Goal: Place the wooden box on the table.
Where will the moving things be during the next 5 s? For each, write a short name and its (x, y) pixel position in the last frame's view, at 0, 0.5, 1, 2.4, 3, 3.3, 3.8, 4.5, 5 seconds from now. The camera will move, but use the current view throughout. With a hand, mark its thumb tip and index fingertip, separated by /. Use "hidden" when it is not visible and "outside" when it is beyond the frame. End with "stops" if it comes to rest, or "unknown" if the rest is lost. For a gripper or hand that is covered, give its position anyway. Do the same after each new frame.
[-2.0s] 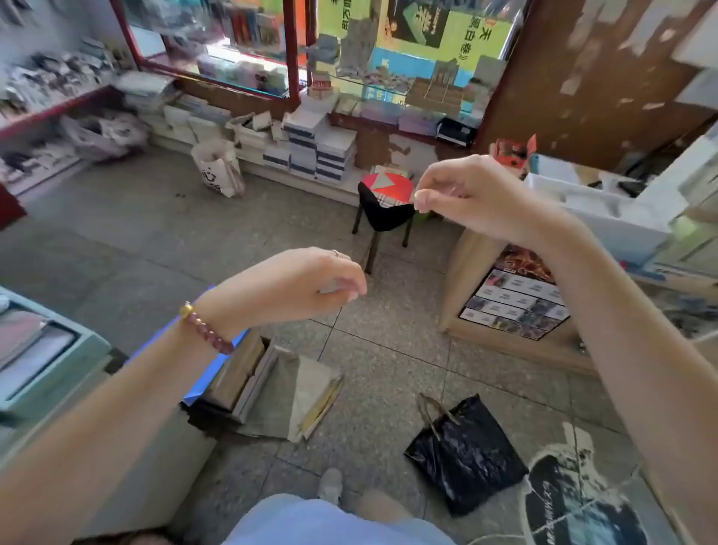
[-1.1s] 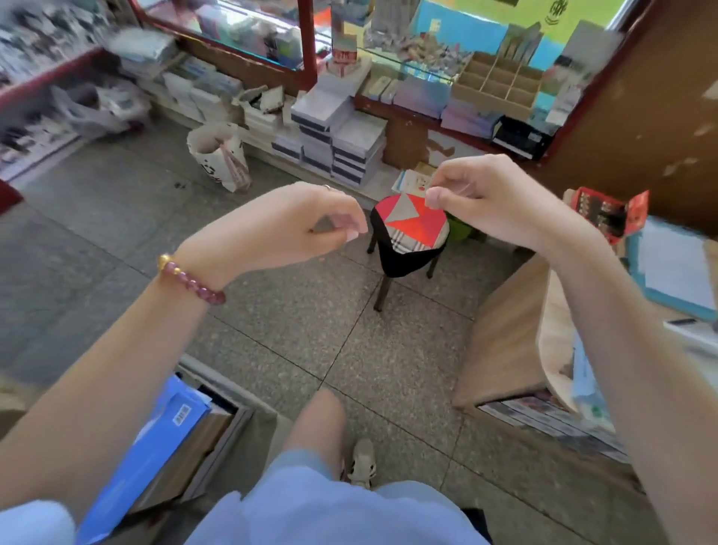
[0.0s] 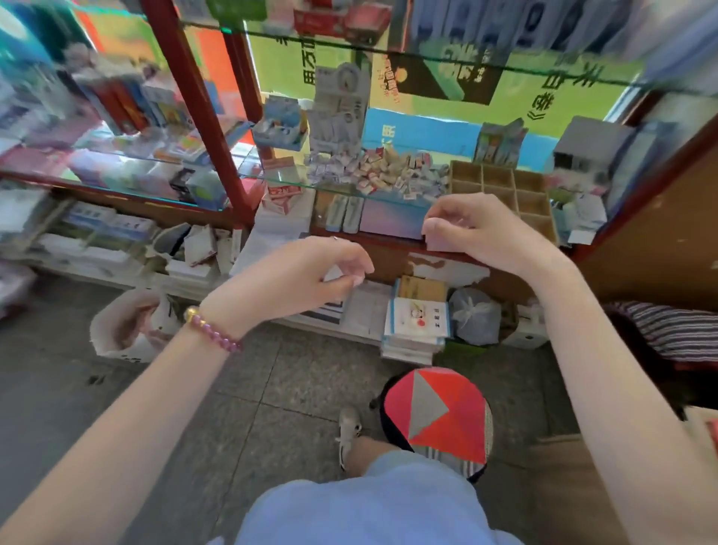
left hand: (358, 277)/(373, 270) (368, 161)/(384, 163) (403, 139)/(415, 144) (455, 206)/(460, 205) (460, 224)/(461, 229) (459, 216)/(458, 216) (454, 214)/(453, 217) (456, 214)/(454, 218) (465, 215)/(453, 219)
right hand: (425, 220)/(421, 230) (432, 160)/(428, 169) (456, 163)/(452, 171) (492, 206)/(486, 205) (492, 215)/(489, 205) (490, 210)/(488, 200) (490, 205)/(486, 197) (491, 209)/(484, 197) (490, 211)/(482, 192)

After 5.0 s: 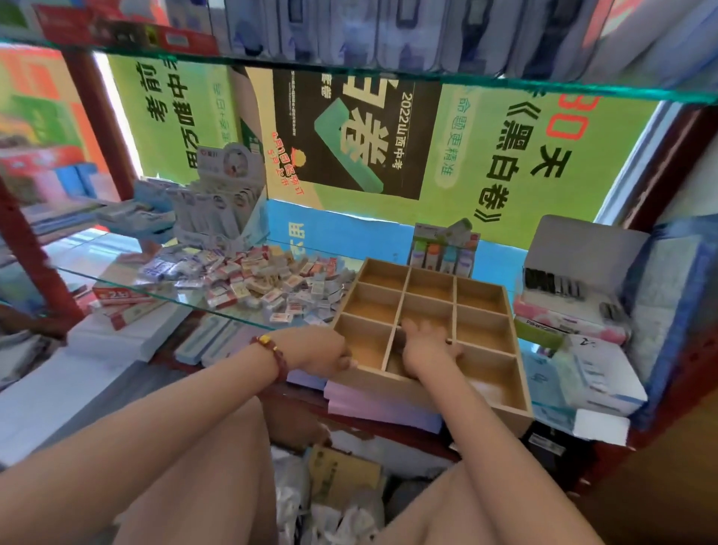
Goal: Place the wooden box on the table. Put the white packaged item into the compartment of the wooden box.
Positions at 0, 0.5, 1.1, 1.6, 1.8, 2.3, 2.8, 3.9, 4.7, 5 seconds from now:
white packaged eraser: hidden (316, 322) (314, 321) (292, 299) (285, 301) (309, 294) (321, 287) (334, 293) (343, 343) (345, 341)
white packaged eraser: hidden hidden hidden (321, 289) (320, 287) (319, 293) (334, 290) (342, 293) (345, 339) (346, 336)
left hand: (354, 362)/(338, 366) (324, 297)/(333, 298) (318, 326)/(328, 316) (288, 288)/(303, 295) (282, 291)/(299, 297) (313, 285)/(332, 286) (333, 299)/(342, 279) (344, 294)/(337, 293) (345, 352)/(347, 320) (345, 353)/(346, 320)
right hand: (413, 357)/(404, 321) (406, 333)/(397, 331) (366, 310)/(366, 293) (336, 296)/(333, 286) (330, 281)/(327, 274) (317, 288)/(323, 281) (335, 288)/(332, 272) (338, 299)/(340, 286) (349, 343)/(348, 327) (343, 344)/(354, 326)

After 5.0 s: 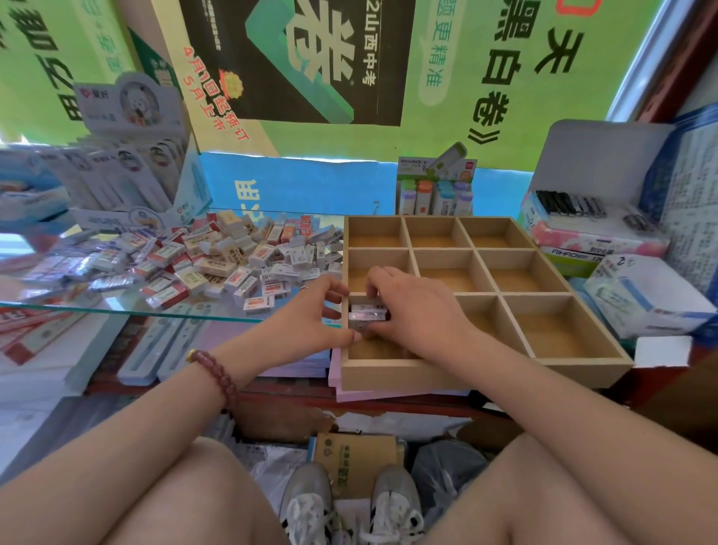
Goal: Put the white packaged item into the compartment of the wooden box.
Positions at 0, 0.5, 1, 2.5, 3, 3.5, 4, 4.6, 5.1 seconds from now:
white packaged eraser: hidden hidden hidden (342, 265) (333, 256) (345, 263) (346, 262) (385, 320) (366, 333)
white packaged eraser: hidden hidden hidden (366, 266) (379, 257) (365, 256) (363, 268) (384, 309) (366, 322)
left hand: (364, 332)/(353, 289) (363, 333)/(352, 292) (296, 268)/(297, 252) (365, 277)/(361, 261) (334, 250)/(326, 251) (340, 247)/(350, 227) (358, 256)/(347, 242) (371, 289)/(358, 264) (338, 279)/(343, 273)
right hand: (357, 320)/(367, 294) (364, 311)/(381, 304) (359, 298)/(394, 298) (361, 279)/(356, 244) (379, 258)/(384, 245) (368, 266)/(356, 248) (361, 275)/(358, 258) (381, 325)/(374, 301) (361, 334)/(369, 305)

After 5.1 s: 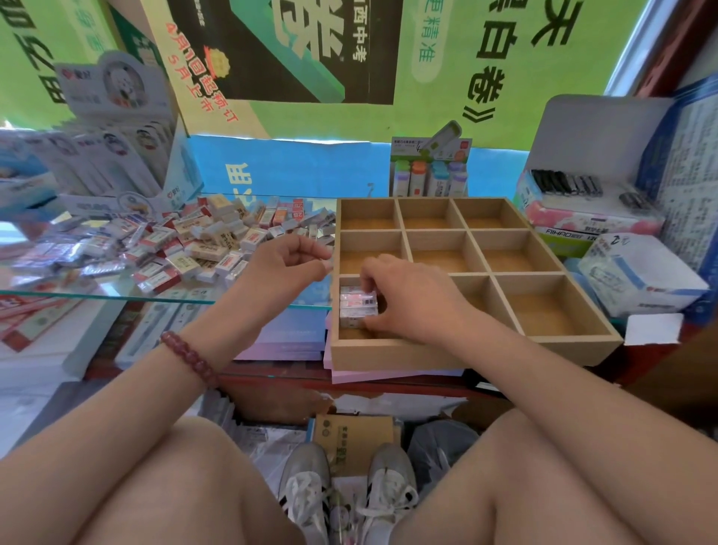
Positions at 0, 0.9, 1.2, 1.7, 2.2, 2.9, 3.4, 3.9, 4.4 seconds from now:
white packaged eraser: hidden hidden (253, 285) (248, 285) (254, 253) (247, 249) (262, 239) (331, 254) (376, 307)
white packaged eraser: hidden (312, 270) (312, 270) (295, 261) (293, 258) (293, 244) (293, 232) (342, 259) (376, 320)
left hand: (327, 260)/(332, 254) (267, 268)/(271, 262) (256, 285)/(252, 261) (255, 284)/(258, 267) (251, 246)/(256, 244) (243, 254)/(247, 238) (256, 240)/(268, 220) (343, 263)/(342, 220) (358, 300)/(359, 273)
right hand: (353, 315)/(360, 286) (344, 308)/(366, 276) (325, 246)/(319, 222) (296, 263)/(301, 246) (277, 274)/(276, 243) (307, 278)/(291, 271) (296, 215)/(301, 229) (342, 266)/(333, 217) (377, 330)/(372, 302)

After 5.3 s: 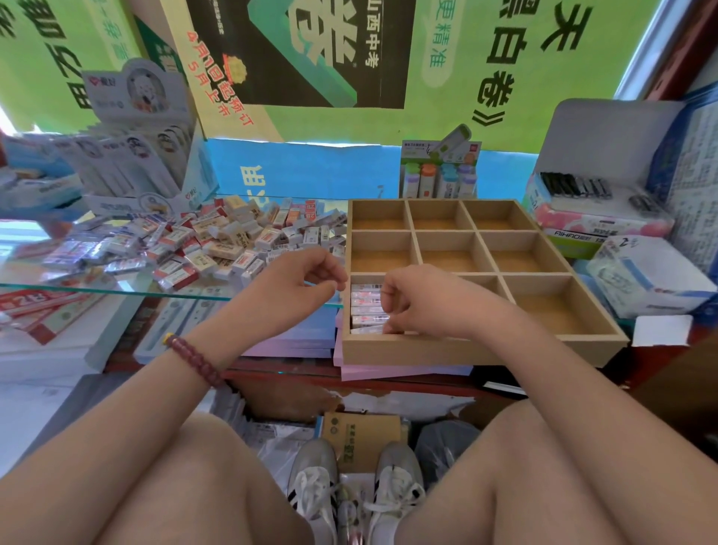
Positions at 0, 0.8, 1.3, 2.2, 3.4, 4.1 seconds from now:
left hand: (329, 281)/(346, 281) (325, 271)/(319, 230) (336, 277)/(339, 247) (310, 275)/(324, 282) (382, 267)/(380, 221) (379, 267)/(377, 229)
right hand: (380, 325)/(380, 310) (366, 270)/(370, 274) (380, 271)/(381, 276) (383, 269)/(380, 274) (387, 239)/(385, 250) (372, 268)/(376, 246)

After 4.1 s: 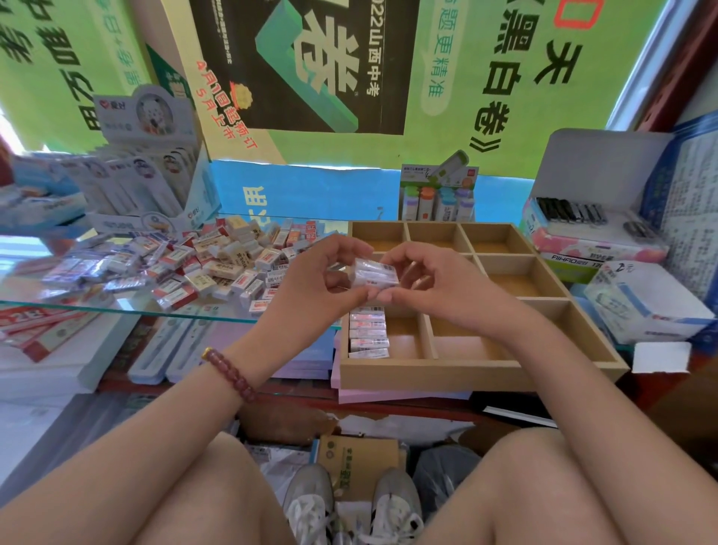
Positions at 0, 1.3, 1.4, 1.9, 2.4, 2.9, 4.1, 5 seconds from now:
white packaged eraser: (374, 279) (403, 318) (401, 319) (404, 341) (399, 336) (401, 333) (402, 317) (401, 316)
white packaged eraser: (376, 269) (395, 307) (394, 307) (401, 314) stops
left hand: (378, 291)/(376, 254) (357, 307)/(373, 303) (360, 307)/(376, 301) (374, 315)/(398, 303) (398, 307)/(405, 303) (352, 293)/(388, 289) (349, 303)/(385, 311) (362, 312)/(402, 304)
right hand: (371, 293)/(375, 270) (397, 314)/(392, 289) (407, 307)/(397, 289) (433, 303)/(405, 302) (393, 342)/(404, 308) (400, 338)/(406, 322) (415, 313)/(412, 294) (409, 315)/(413, 300)

